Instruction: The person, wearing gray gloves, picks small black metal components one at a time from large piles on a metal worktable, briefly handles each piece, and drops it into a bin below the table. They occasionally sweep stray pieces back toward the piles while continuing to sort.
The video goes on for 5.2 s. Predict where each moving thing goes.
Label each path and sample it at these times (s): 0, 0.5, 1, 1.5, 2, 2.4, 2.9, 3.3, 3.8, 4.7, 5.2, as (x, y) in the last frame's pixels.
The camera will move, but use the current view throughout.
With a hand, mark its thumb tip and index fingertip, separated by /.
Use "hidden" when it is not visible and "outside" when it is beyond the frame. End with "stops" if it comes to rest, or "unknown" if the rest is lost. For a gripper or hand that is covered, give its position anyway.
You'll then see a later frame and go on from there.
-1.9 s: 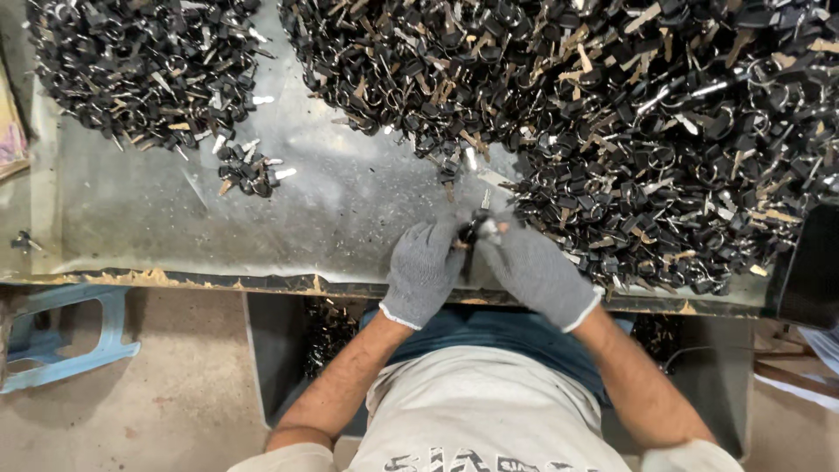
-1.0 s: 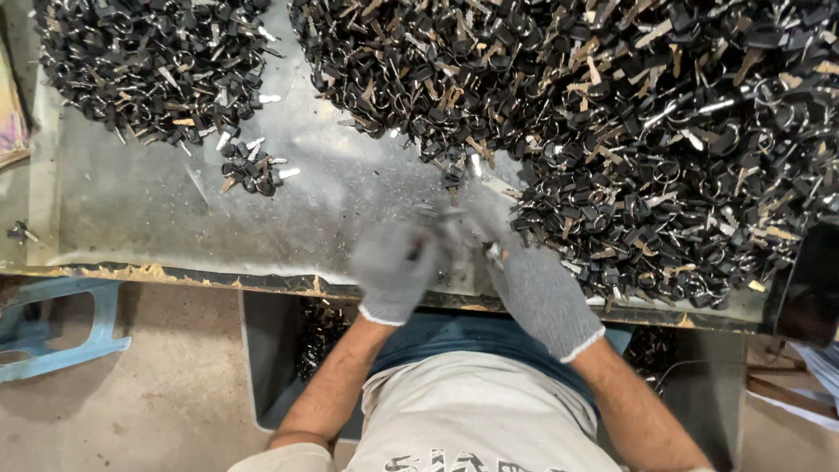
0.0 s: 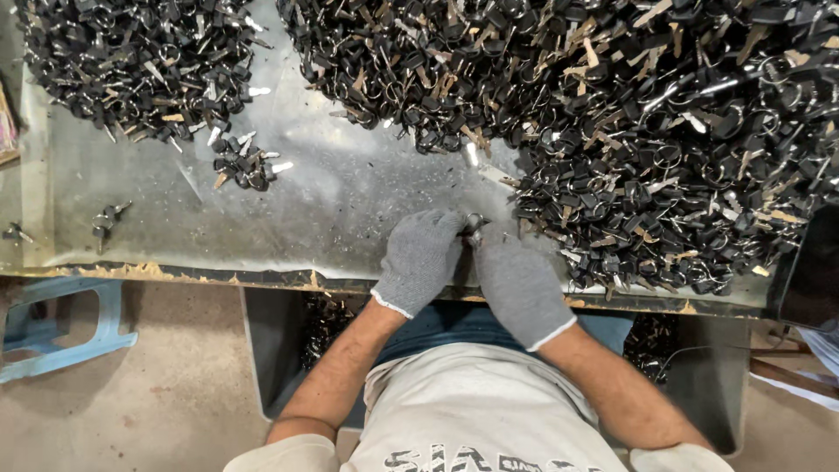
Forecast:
left hand: (458, 239)/(461, 225) (460, 241)/(463, 224) (458, 241)/(464, 224) (452, 244)/(462, 225) (454, 243)/(465, 223) (455, 245)/(463, 222) (456, 253)/(453, 241) (460, 254)/(457, 247) (461, 234)/(481, 214) (459, 239)/(457, 222) (456, 240)/(452, 237)
right hand: (485, 253)/(499, 238) (490, 257)/(492, 243) (490, 247)/(496, 240) (487, 258)/(495, 258) (484, 259)/(496, 251) (477, 272)/(484, 266) (495, 261)/(505, 248) (474, 260)/(485, 259) (484, 275)/(492, 251) (492, 244)/(499, 235) (482, 261)/(494, 253)

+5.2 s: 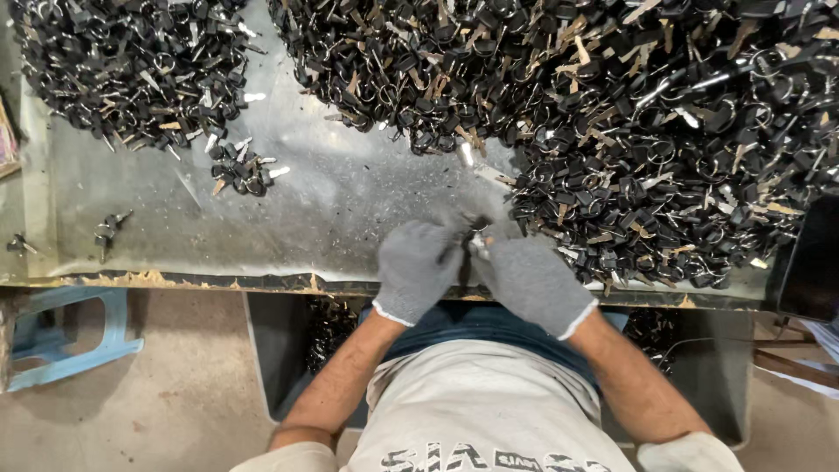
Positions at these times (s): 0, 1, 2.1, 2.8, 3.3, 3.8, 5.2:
black-headed keys on a ring: (469, 232) (260, 206) stops
black-headed keys on a ring: hidden (484, 218) (473, 227) (482, 217) (482, 216) (483, 209) (458, 223)
left hand: (451, 239)/(447, 237) (466, 233)/(464, 216) (453, 217)/(462, 188) (460, 228)/(465, 214) (463, 231)/(470, 210) (462, 232)/(464, 210) (444, 229)/(446, 218)
right hand: (477, 260)/(489, 251) (491, 255)/(502, 238) (480, 277)/(492, 245) (496, 244)/(505, 229) (492, 245)/(496, 227) (493, 239)/(502, 229) (498, 248)/(507, 244)

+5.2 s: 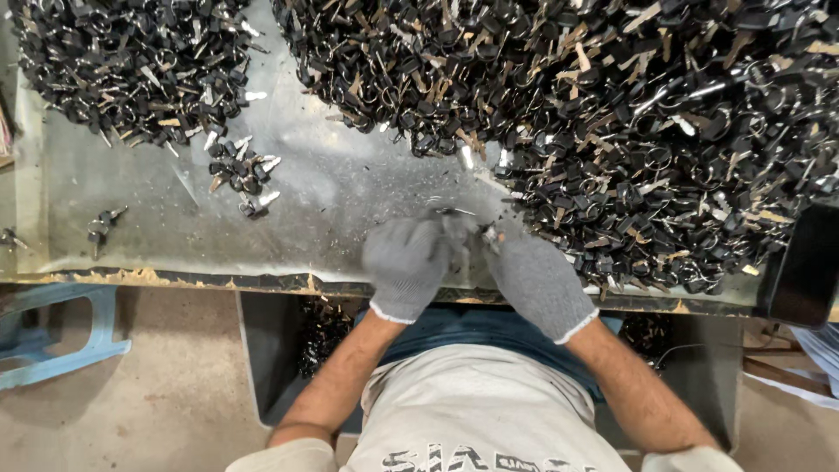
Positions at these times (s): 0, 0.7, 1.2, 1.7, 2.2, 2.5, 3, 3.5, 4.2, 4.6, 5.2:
black-headed keys on a ring: (455, 226) (317, 187) stops
left hand: (441, 231)/(443, 220) (481, 184)/(502, 152) (471, 219)/(482, 204) (485, 217)/(485, 199) (460, 237)/(465, 213) (459, 237)/(469, 211) (466, 248)/(471, 218) (470, 232)/(468, 198) (465, 232)/(466, 212) (458, 235)/(465, 211) (460, 238)/(461, 215)
right hand: (495, 252)/(503, 248) (485, 255)/(500, 235) (486, 260)/(499, 214) (492, 264)/(505, 228) (485, 256)/(497, 241) (486, 253)/(494, 242) (488, 255)/(498, 232) (501, 261)/(514, 238) (494, 250)/(496, 241) (490, 240)/(499, 225) (489, 238)/(498, 230)

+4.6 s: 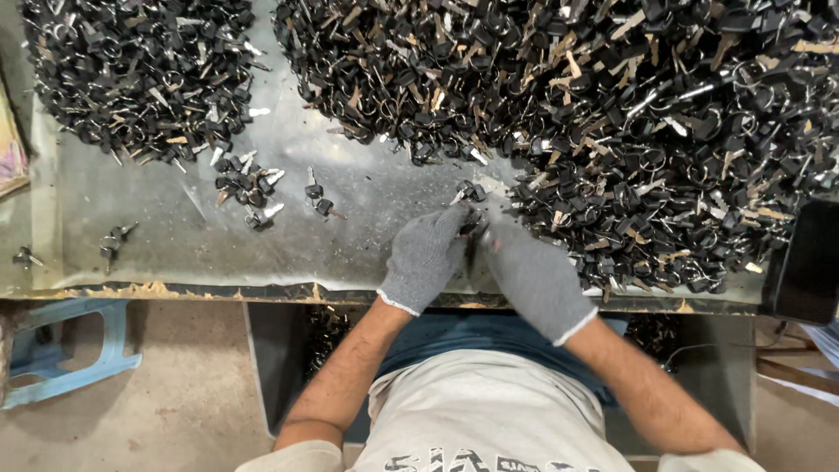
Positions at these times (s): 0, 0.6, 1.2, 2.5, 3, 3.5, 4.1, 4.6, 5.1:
black-headed keys on a ring: (473, 227) (473, 227) (480, 233) (294, 185) stops
black-headed keys on a ring: (469, 191) (469, 191) (469, 191) (470, 218) (467, 218) (486, 219) (484, 217) (478, 215) (473, 215)
left hand: (459, 241)/(465, 217) (461, 244)/(460, 221) (460, 251)/(470, 229) (460, 235)/(463, 212) (453, 235)/(455, 216) (463, 225)/(475, 200) (463, 241)/(466, 225) (461, 236)/(464, 221) (463, 239)/(464, 212)
right hand: (491, 245)/(499, 230) (489, 243)/(499, 235) (486, 261)/(499, 257) (494, 254)/(503, 242) (481, 246)/(495, 232) (491, 266)/(500, 221) (501, 252)/(508, 236) (490, 247)/(500, 234) (490, 251)/(500, 238)

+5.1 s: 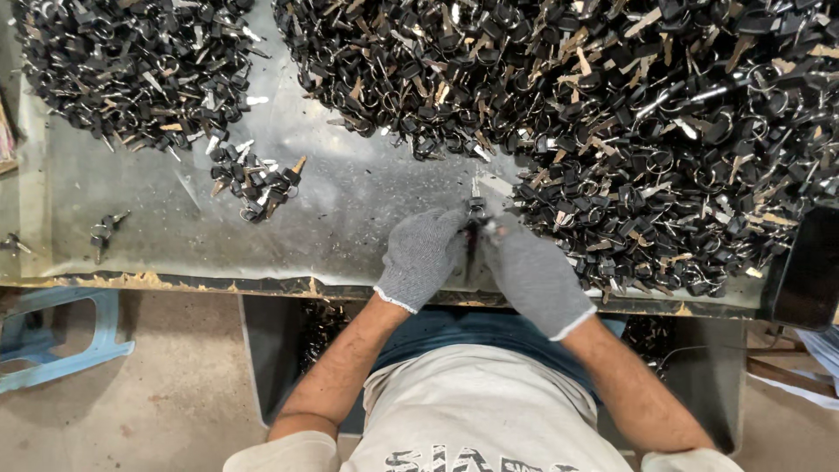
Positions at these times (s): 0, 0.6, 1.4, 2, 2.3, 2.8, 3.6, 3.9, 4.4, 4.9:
black-headed keys on a ring: (475, 214) (474, 215) (479, 235) (296, 185) stops
black-headed keys on a ring: hidden hidden hidden (522, 208) (488, 215) (486, 225) (476, 239) stops
left hand: (462, 237)/(465, 209) (458, 243)/(467, 220) (463, 249)/(458, 247) (516, 222)/(525, 201) (475, 226)/(476, 211) (489, 204)/(483, 176) (462, 250)/(461, 216) (460, 247)/(461, 227) (460, 248)/(463, 230) (483, 245)/(467, 209)
right hand: (489, 250)/(500, 237) (479, 253)/(491, 223) (494, 253)/(506, 235) (499, 275)/(515, 253) (503, 263)/(517, 248) (493, 274)/(509, 226) (489, 257)/(510, 249) (487, 266)/(499, 223) (493, 255)/(501, 244) (492, 279)/(507, 221)

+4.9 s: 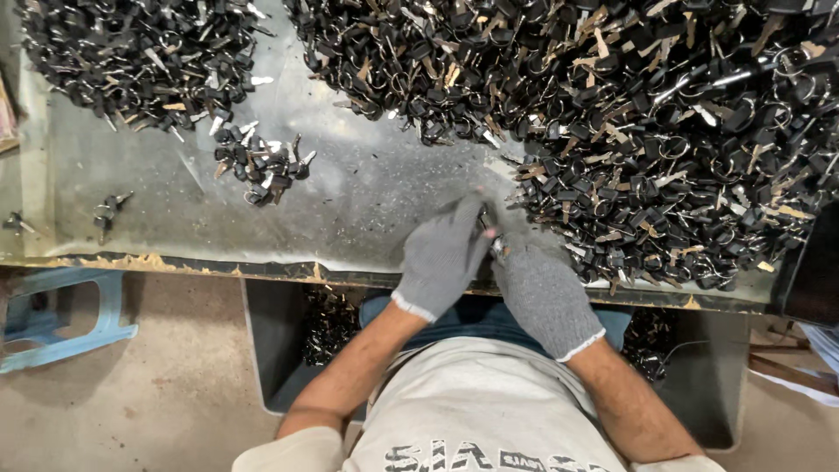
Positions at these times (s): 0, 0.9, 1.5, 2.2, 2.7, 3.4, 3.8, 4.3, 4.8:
black-headed keys on a ring: (16, 223) (16, 223) (16, 223) (16, 223) (16, 223) (16, 223) (16, 223) (16, 223) (3, 208)
black-headed keys on a ring: (486, 223) (484, 202) (481, 203) (482, 205) (479, 225) (470, 218) hidden hidden hidden
small cluster of black-headed keys: (245, 155) (245, 155) (245, 155) (245, 155) (245, 155) (245, 155) (197, 124) (82, 162) (75, 151)
left hand: (490, 233)/(474, 196) (463, 228)/(472, 200) (464, 226)/(470, 206) (459, 228)/(471, 207) (457, 232)/(463, 213) (451, 222)/(455, 208) (240, 140)/(212, 112) (175, 160)/(83, 171) (7, 200)/outside
right hand: (497, 269)/(515, 210) (499, 244)/(507, 207) (498, 240)/(507, 225) (482, 251)/(494, 251) (495, 257)/(505, 241) (490, 242)/(508, 234) (489, 251)/(505, 231) (487, 245)/(507, 221) (487, 241)/(510, 220)

